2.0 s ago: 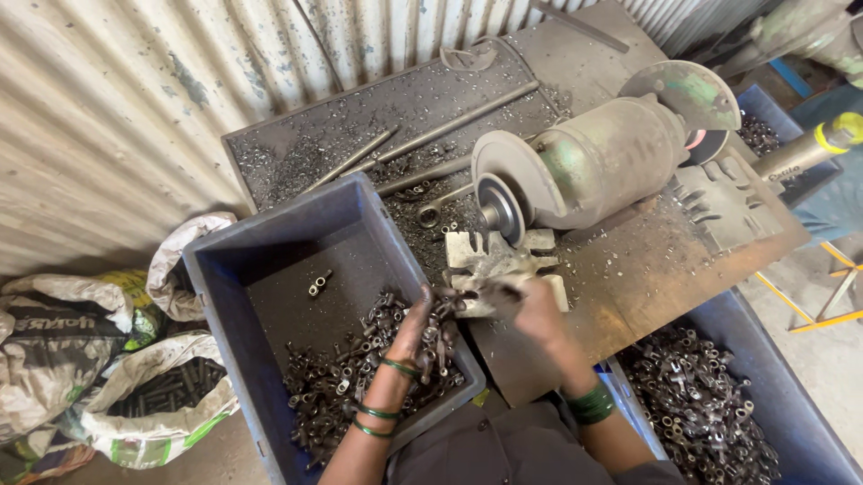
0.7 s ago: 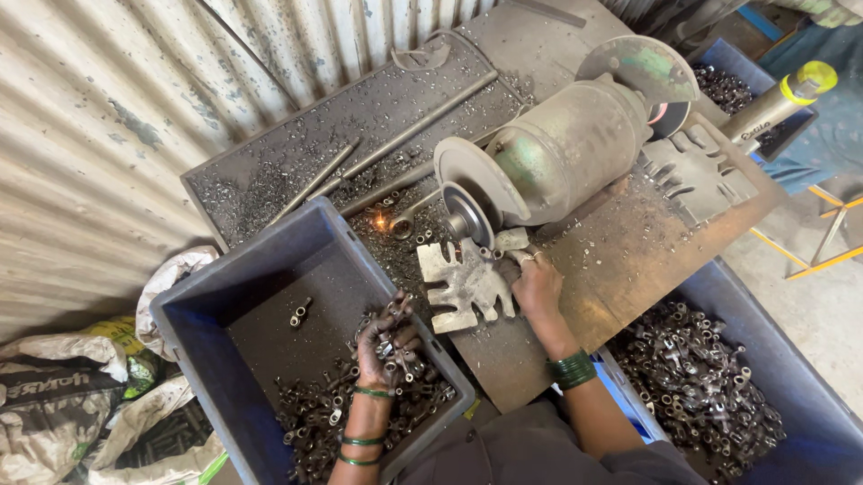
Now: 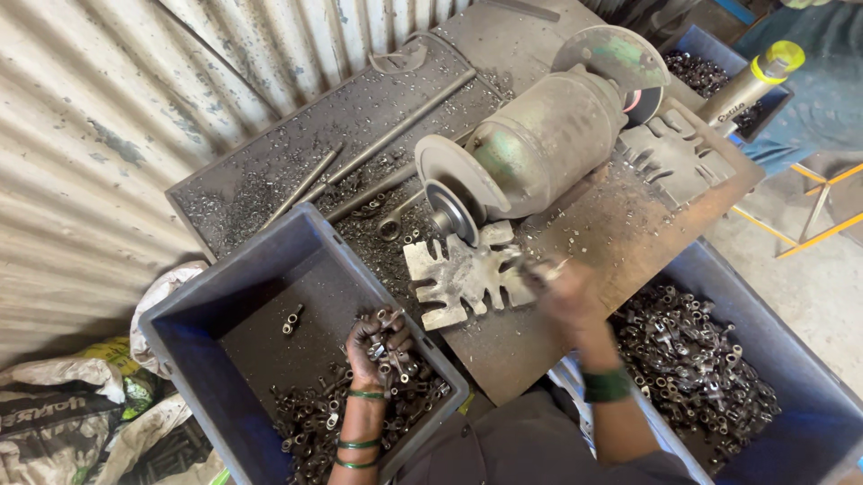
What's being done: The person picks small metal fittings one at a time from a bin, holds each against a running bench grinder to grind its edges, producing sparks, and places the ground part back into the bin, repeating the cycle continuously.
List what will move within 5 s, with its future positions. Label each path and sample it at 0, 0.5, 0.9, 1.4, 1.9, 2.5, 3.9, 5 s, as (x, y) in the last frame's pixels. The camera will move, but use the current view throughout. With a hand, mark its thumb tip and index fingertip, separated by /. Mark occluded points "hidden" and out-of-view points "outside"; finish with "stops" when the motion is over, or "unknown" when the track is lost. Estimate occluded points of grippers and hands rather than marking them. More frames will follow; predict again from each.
handful of dark metal fittings: (388, 348) (410, 362) (419, 359) (383, 334) (382, 335) (382, 335) (407, 334) (403, 337)
small metal fitting: hidden (419, 331) (434, 322) (477, 267) (483, 253) (479, 250) hidden hidden
left hand: (374, 321)/(388, 312) (406, 333)/(417, 326) (415, 331)/(428, 326) (368, 315)/(382, 309) (375, 317)/(373, 305) (357, 307)/(374, 302) (402, 319)/(414, 306) (427, 324)/(397, 285)
right hand: (532, 269)/(531, 265) (456, 346)/(447, 315) (457, 320)/(457, 308) (480, 284)/(487, 267) (488, 267)/(495, 251) (488, 258)/(492, 247) (575, 315)/(550, 279) (432, 336)/(425, 316)

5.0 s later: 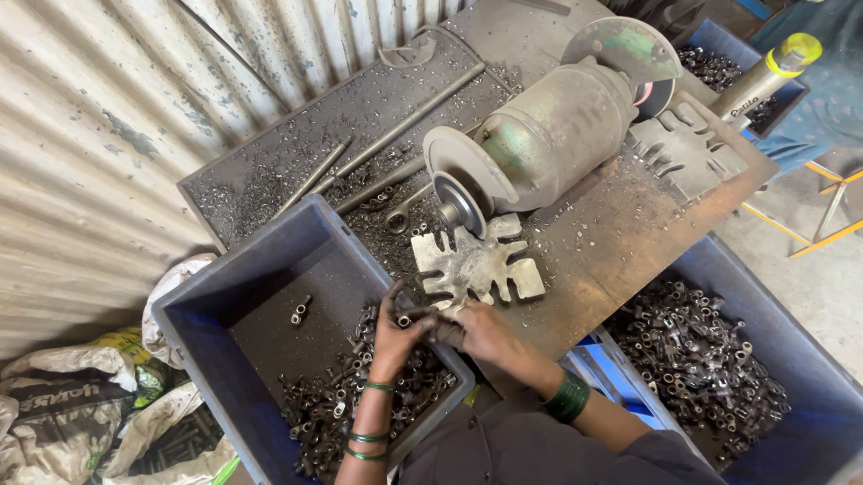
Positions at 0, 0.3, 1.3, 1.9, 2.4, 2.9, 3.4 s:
handful of dark metal fittings: (409, 331) (381, 326) (386, 319) (387, 317) (389, 315) (397, 315) (389, 310)
small metal fitting: (411, 319) (494, 255) (492, 240) (496, 239) (496, 238) (498, 235) (500, 245)
left hand: (433, 319)/(404, 279) (373, 302)/(367, 287) (377, 300)/(374, 282) (376, 300)/(374, 277) (385, 302)/(380, 274) (380, 288)/(388, 281) (376, 292)/(391, 281)
right hand: (438, 331)/(431, 311) (500, 271)/(503, 256) (500, 247)/(509, 236) (499, 245)/(508, 233) (503, 245)/(508, 232) (504, 240)/(512, 232) (514, 262)/(516, 249)

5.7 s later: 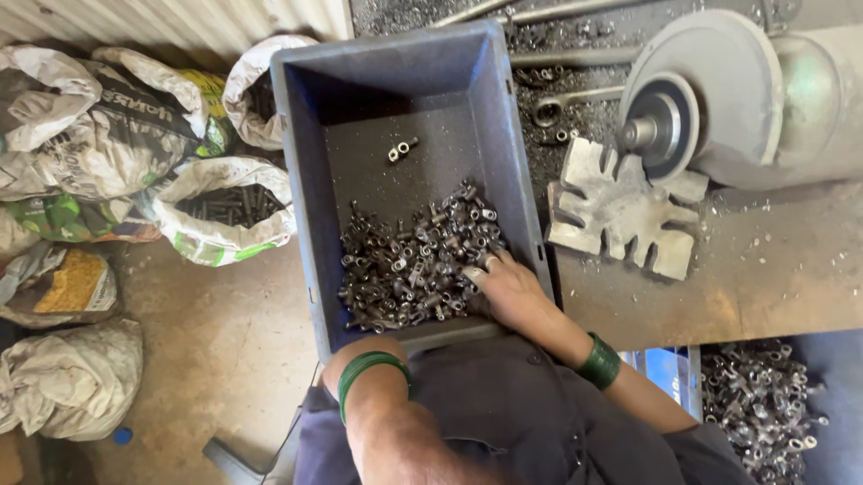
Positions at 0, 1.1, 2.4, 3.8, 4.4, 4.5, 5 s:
small metal fitting: hidden hidden (639, 222) (641, 211) (658, 205) (656, 204) (652, 200)
left hand: outside (442, 166)/(407, 111) (464, 209)/(451, 190) (422, 407)/(449, 419) (468, 475)/(496, 468) outside outside
right hand: (473, 302)/(467, 268) (483, 287)/(473, 263) (639, 236)/(651, 218) (640, 227)/(653, 215) (648, 223)/(664, 215) (650, 222)/(668, 214) (656, 210)/(664, 207)

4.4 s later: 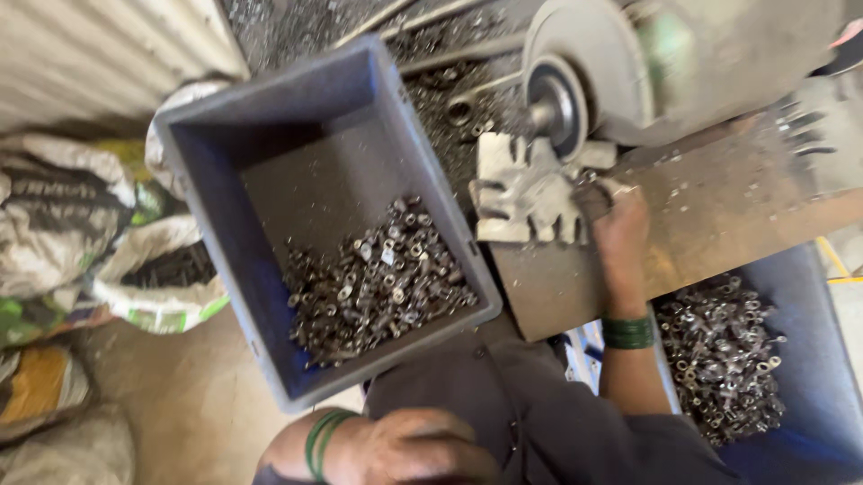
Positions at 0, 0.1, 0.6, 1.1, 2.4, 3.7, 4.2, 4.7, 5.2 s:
small metal fitting: hidden hidden hidden hidden hidden hidden (403, 283) (425, 276) (444, 278)
left hand: outside/(471, 472) outside outside/(508, 484) outside (479, 379)/(472, 343) (424, 299)/(422, 271) (419, 286)/(412, 275) (413, 279)/(407, 267) (431, 281)/(425, 279)
right hand: (577, 192)/(591, 181) (579, 191)/(595, 179) (581, 179)/(588, 174) (584, 180)/(597, 172) (579, 175)/(593, 167) (579, 183)/(593, 181) (791, 303)/(796, 297) (471, 284)/(477, 275) (461, 294)/(467, 280)

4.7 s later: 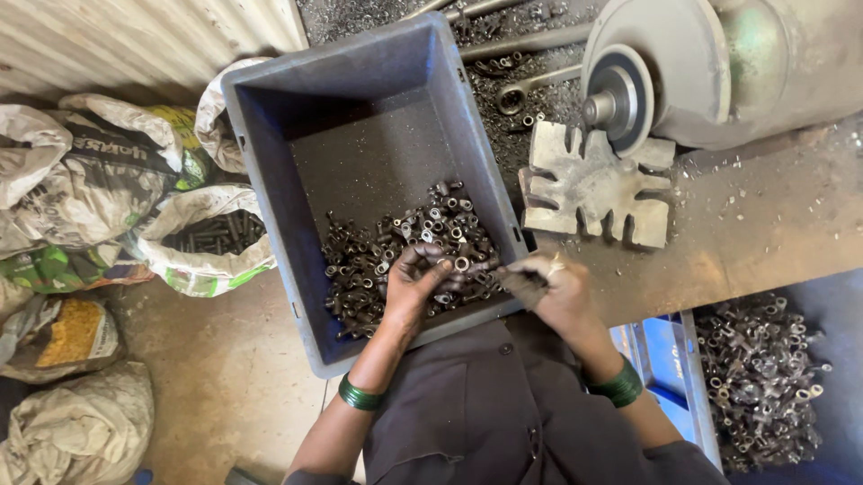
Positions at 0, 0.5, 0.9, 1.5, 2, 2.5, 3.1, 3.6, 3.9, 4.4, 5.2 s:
small metal fitting: (458, 264) (478, 267) (480, 269) (498, 250) (623, 173) (621, 167) (626, 169) (636, 184) (622, 167) (623, 169) (705, 222)
left hand: (446, 265)/(442, 253) (463, 269)/(458, 268) (466, 271)/(461, 269) (488, 273)/(478, 252) (467, 288)/(467, 267) (465, 299)/(466, 277) (469, 297)/(469, 279) (472, 294)/(471, 275) (470, 299)/(470, 280) (467, 295)/(469, 276) outside/(485, 481)
right hand: (507, 275)/(514, 266) (496, 284)/(503, 271) (493, 279)/(490, 264) (528, 257)/(524, 250) (618, 197)/(632, 184) (624, 181)/(637, 174) (631, 179)/(644, 173) (637, 188)/(651, 182) (630, 177)/(644, 170) (636, 180)/(647, 173) (688, 241)/(693, 236)

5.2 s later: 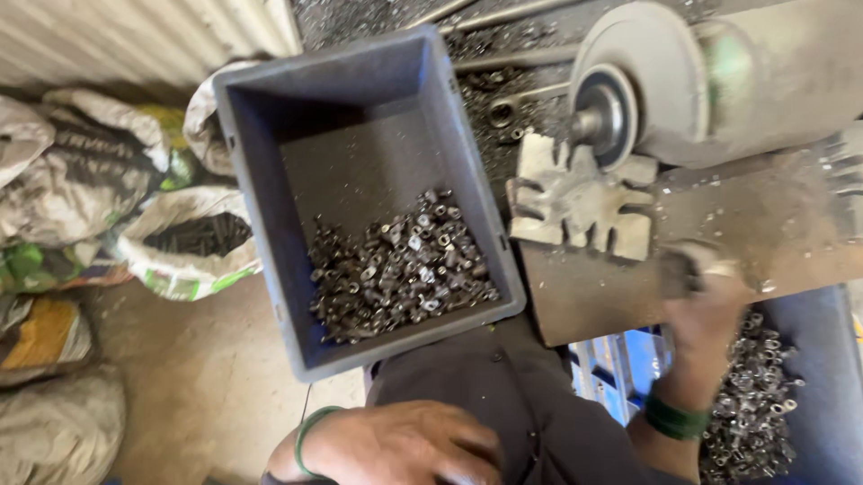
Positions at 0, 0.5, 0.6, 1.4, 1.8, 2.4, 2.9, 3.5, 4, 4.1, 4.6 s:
small metal fitting: (684, 239) (750, 284) stops
small bunch of dark metal fittings: hidden hidden hidden (438, 274) (438, 274) (440, 270) (381, 234) (400, 296) (426, 296) stops
small metal fitting: hidden hidden hidden hidden hidden hidden hidden (493, 244) (592, 203) (594, 202) (607, 186)
left hand: outside outside/(506, 453) (443, 393)/(440, 320) (452, 299)/(446, 242) (457, 310)/(446, 253) (450, 292)/(452, 257) (399, 243)/(392, 221) (378, 263)/(394, 250) (424, 271)/(428, 246) stops
right hand: (667, 256)/(671, 251) (462, 311)/(460, 294) (468, 312)/(461, 293) (496, 283)/(497, 270) (503, 283)/(506, 269) (473, 300)/(472, 285) (457, 293)/(460, 279) (508, 253)/(507, 224) (593, 226)/(612, 204) (597, 221)/(611, 206) (606, 203)/(619, 194)

